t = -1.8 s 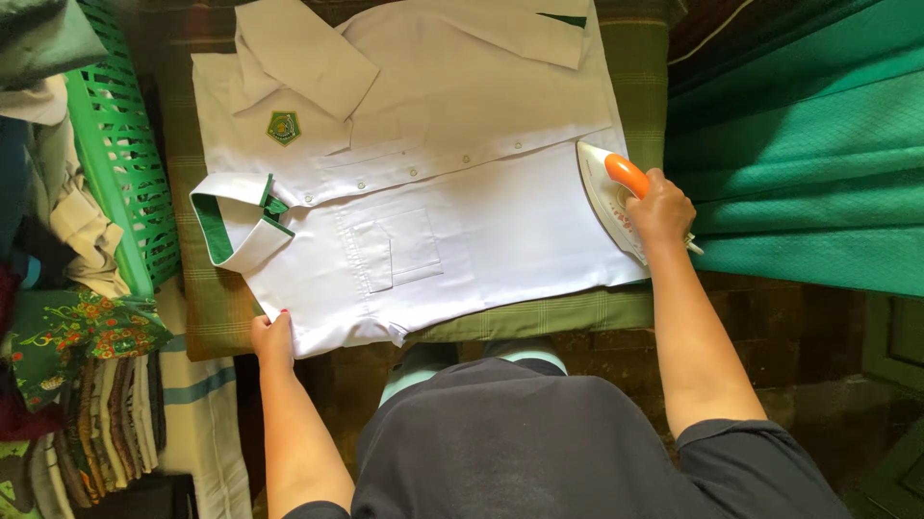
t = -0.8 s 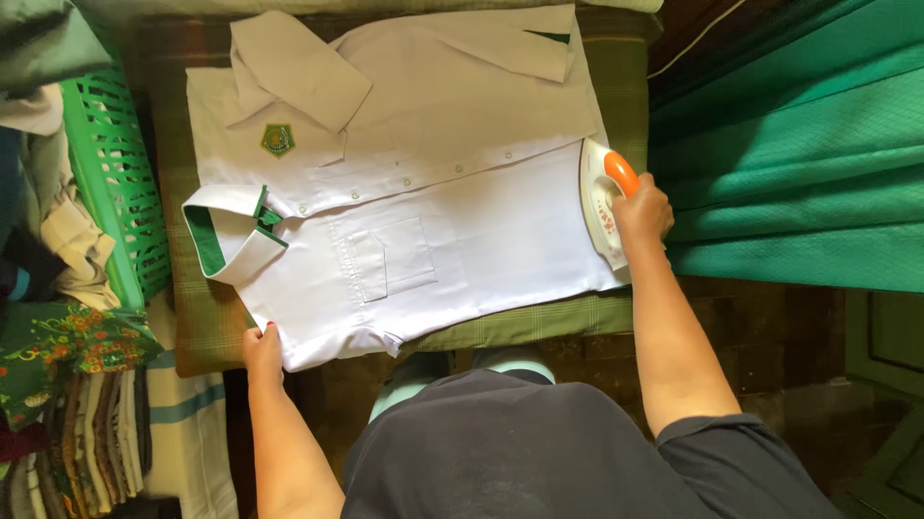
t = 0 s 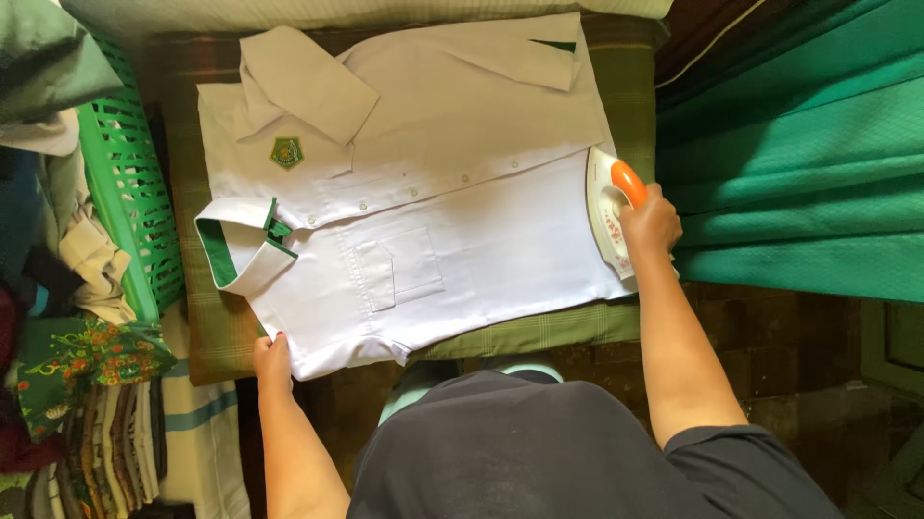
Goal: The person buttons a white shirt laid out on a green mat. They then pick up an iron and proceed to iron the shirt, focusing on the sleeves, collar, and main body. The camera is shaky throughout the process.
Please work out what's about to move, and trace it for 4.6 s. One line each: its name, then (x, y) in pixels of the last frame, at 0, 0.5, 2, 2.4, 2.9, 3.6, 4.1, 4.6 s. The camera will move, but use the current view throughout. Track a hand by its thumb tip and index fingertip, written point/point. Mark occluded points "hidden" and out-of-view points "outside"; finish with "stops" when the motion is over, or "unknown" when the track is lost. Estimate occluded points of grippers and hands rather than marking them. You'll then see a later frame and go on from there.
white iron with orange handle: (615, 215) (617, 209) (572, 273) (460, 305) (469, 304) (421, 286) (412, 284) (420, 267)
left hand: (284, 331)/(282, 337) (287, 341)/(282, 343) (292, 362)/(283, 348) (304, 354)/(295, 344) (304, 352)/(294, 342) (298, 357)/(293, 343) stops
right hand: (634, 210)/(642, 200) (634, 204)/(642, 196) (594, 282)/(585, 267) (476, 320)/(464, 304) (482, 318)/(476, 304) (425, 293)/(438, 275) (415, 289)/(429, 274) (422, 267)/(436, 251)

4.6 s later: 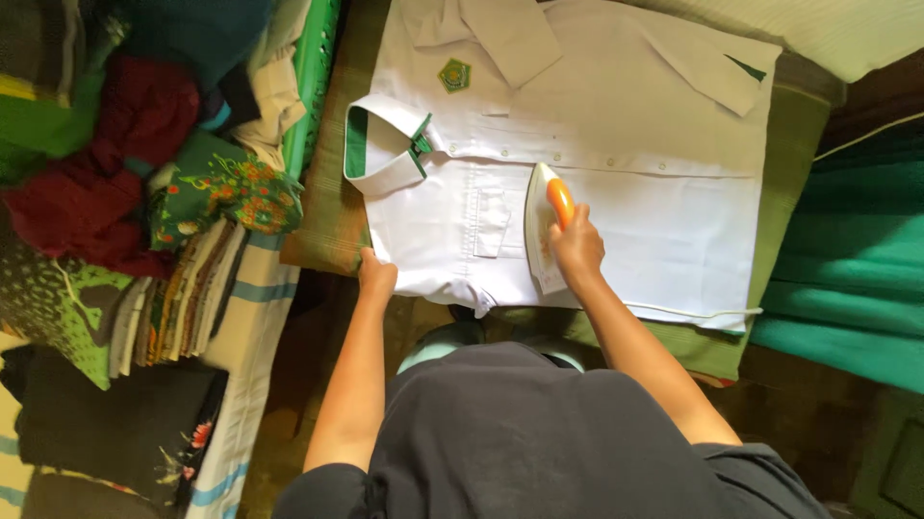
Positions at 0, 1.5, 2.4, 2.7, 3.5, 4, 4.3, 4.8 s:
white iron with orange handle: (552, 226) (653, 252) (677, 269) (577, 235) (653, 290) (740, 273) (782, 221) (805, 160)
white shirt with green trim: (569, 161) (561, 171) (568, 169) (566, 161) (554, 165) (544, 166) (545, 177) (549, 186)
right hand: (554, 227)/(573, 218) (671, 253)/(687, 248) (690, 269)/(701, 261) (587, 250)/(593, 227) (666, 297)/(682, 291) (770, 276)/(784, 275) (813, 219)/(835, 216) (828, 139)/(868, 134)

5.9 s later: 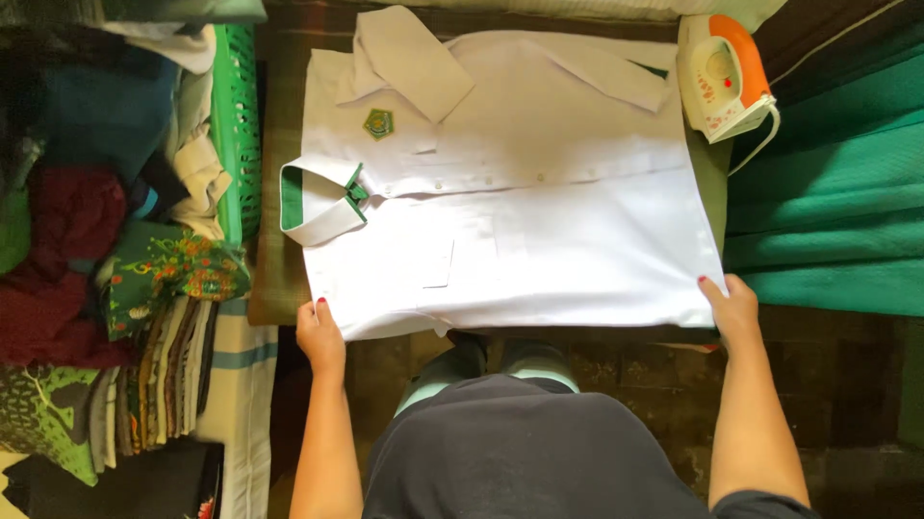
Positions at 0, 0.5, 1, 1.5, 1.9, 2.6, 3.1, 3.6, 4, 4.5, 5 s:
white iron with orange handle: (720, 76) (720, 76) (720, 76) (720, 76) (720, 76) (720, 76) (720, 76) (720, 76) (720, 76) (751, 74) (563, 142)
white shirt with green trim: (498, 185) (494, 253) (493, 220) (502, 204) (522, 150) (516, 184) (524, 166) (526, 175) (519, 184) (519, 184) (489, 181)
left hand: (321, 301)/(323, 305) (316, 349)/(315, 351) (377, 240)/(371, 233) (430, 146)/(430, 154) outside (465, 110)/(469, 99) (564, 129)/(575, 107) (626, 171)/(624, 138) (639, 246)/(654, 216) (520, 176)/(533, 150) (368, 91)/(368, 82)
right hand: (699, 280)/(708, 284) (665, 371)/(673, 377) (668, 211)/(676, 203) (643, 177)/(663, 166) (698, 114)/(701, 100) (677, 101)/(671, 92) (652, 156)/(645, 144) (685, 159)/(706, 148) (725, 136)/(726, 138) (775, 55)/(785, 40) (570, 141)/(564, 95)

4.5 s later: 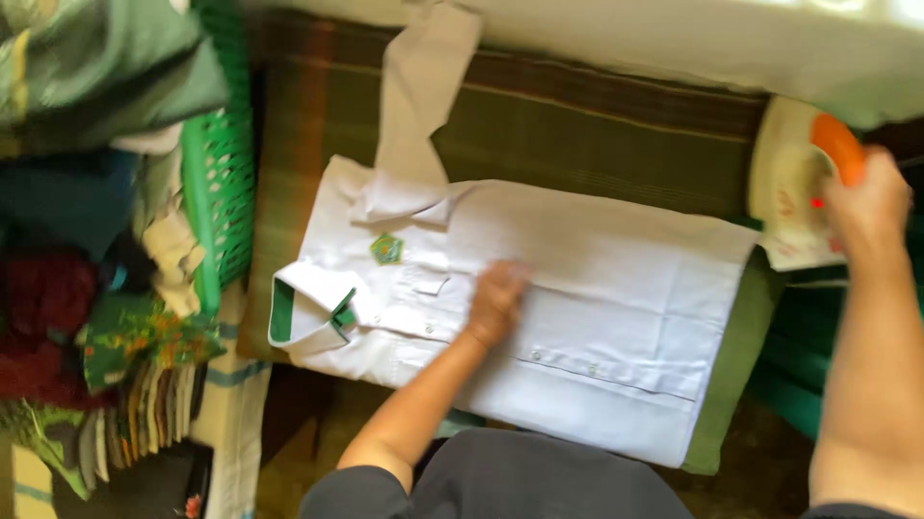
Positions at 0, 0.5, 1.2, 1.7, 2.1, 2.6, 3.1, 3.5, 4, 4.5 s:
white iron with orange handle: (806, 185) (565, 258) (355, 213) (328, 229) (318, 236) (316, 201) (312, 226) (311, 200) (313, 240) (309, 186)
white shirt with green trim: (513, 306) (482, 288) (444, 266) (443, 259) (449, 251) (455, 253) (446, 254) (438, 256) (466, 248) (466, 247)
left hand: (515, 290)/(531, 269) (365, 169)/(365, 160) (285, 275)/(280, 257) (299, 283)/(298, 279) (315, 263)/(309, 263) (317, 264)/(314, 265) (319, 262)/(311, 267) (309, 269)/(307, 269) (337, 261)/(325, 262) (326, 263)/(320, 262)
right hand: (837, 181)/(854, 164) (570, 277)/(572, 224) (331, 218)/(332, 193) (317, 245)/(310, 219) (309, 250)/(298, 229) (297, 207)/(297, 189) (295, 235)/(292, 220) (287, 205)/(290, 185) (298, 246)/(290, 228) (284, 190)/(285, 169)

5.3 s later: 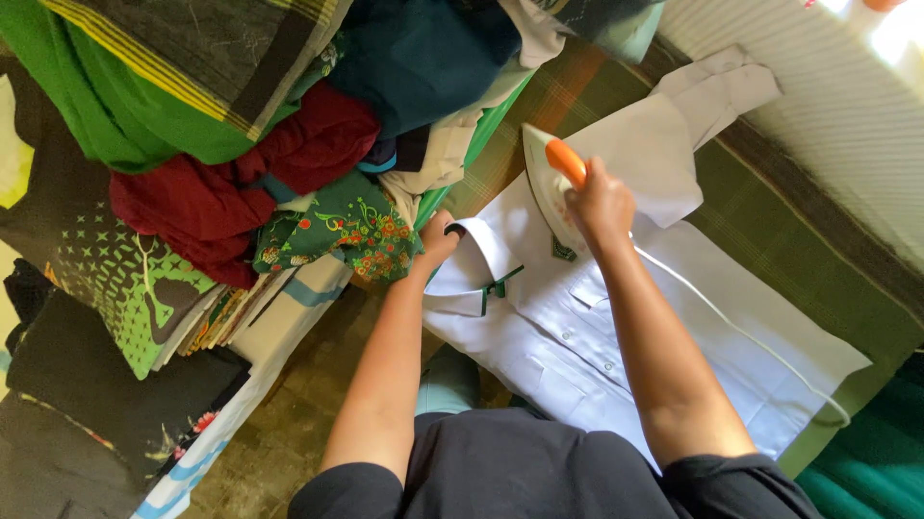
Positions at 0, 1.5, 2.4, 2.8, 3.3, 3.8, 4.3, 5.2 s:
white iron with orange handle: (564, 187) (615, 277) (717, 301) (775, 354) (838, 409) (798, 402) (639, 295) (760, 389)
white shirt with green trim: (631, 303) (628, 328) (622, 349) (610, 351) (608, 353) (617, 357) (626, 351) (613, 341)
left hand: (460, 232)/(453, 230) (461, 234)/(449, 229) (450, 243)/(439, 233) (438, 244)/(428, 232) (430, 250)/(422, 235) (446, 238)/(438, 231) (451, 242)/(446, 232) (433, 239)/(428, 226)
right hand: (573, 192)/(588, 177) (624, 288)/(630, 274) (718, 317)/(738, 301) (776, 364)/(797, 356) (848, 417)/(863, 417) (800, 417)/(819, 408) (637, 308)/(650, 294) (771, 409)/(787, 399)

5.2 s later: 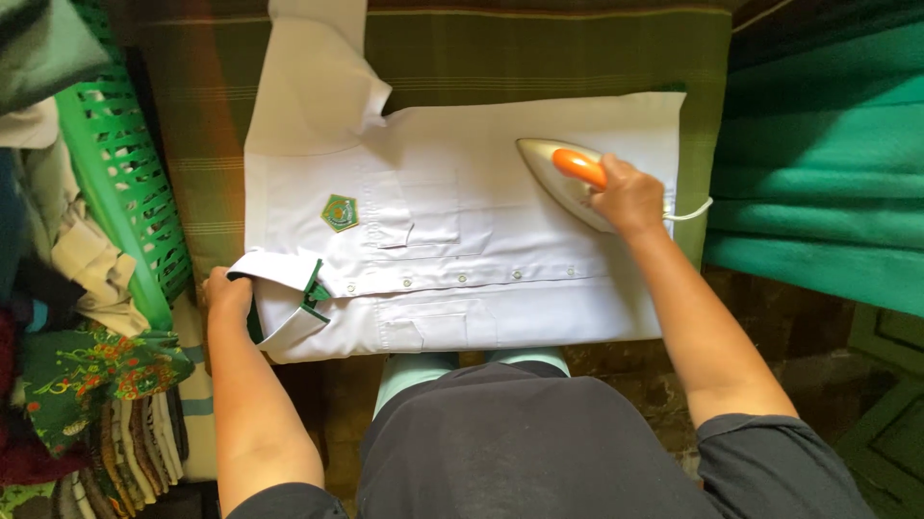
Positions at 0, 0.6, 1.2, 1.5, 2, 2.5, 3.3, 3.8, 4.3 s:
white iron with orange handle: (580, 180) (660, 189) (425, 198) (363, 218) (468, 220) (608, 216) (489, 222) (334, 229) (354, 243)
white shirt with green trim: (465, 234) (462, 236) (454, 228) (449, 224) (459, 233) (460, 233) (462, 228) (443, 221) (436, 224)
left hand: (241, 283)/(235, 274) (241, 275)/(233, 277) (255, 276)/(245, 278) (302, 256)/(291, 269) (299, 265)/(289, 272) (299, 269)/(282, 277) (294, 269)/(288, 272) (295, 278)/(287, 284) (293, 280)/(288, 286)
right hand: (604, 188)/(605, 170) (677, 194)/(686, 182) (442, 211)/(431, 189) (377, 225)/(363, 209) (482, 235)/(476, 214) (628, 225)/(627, 210) (508, 235)/(505, 213) (346, 232)/(337, 221) (369, 242)/(358, 236)

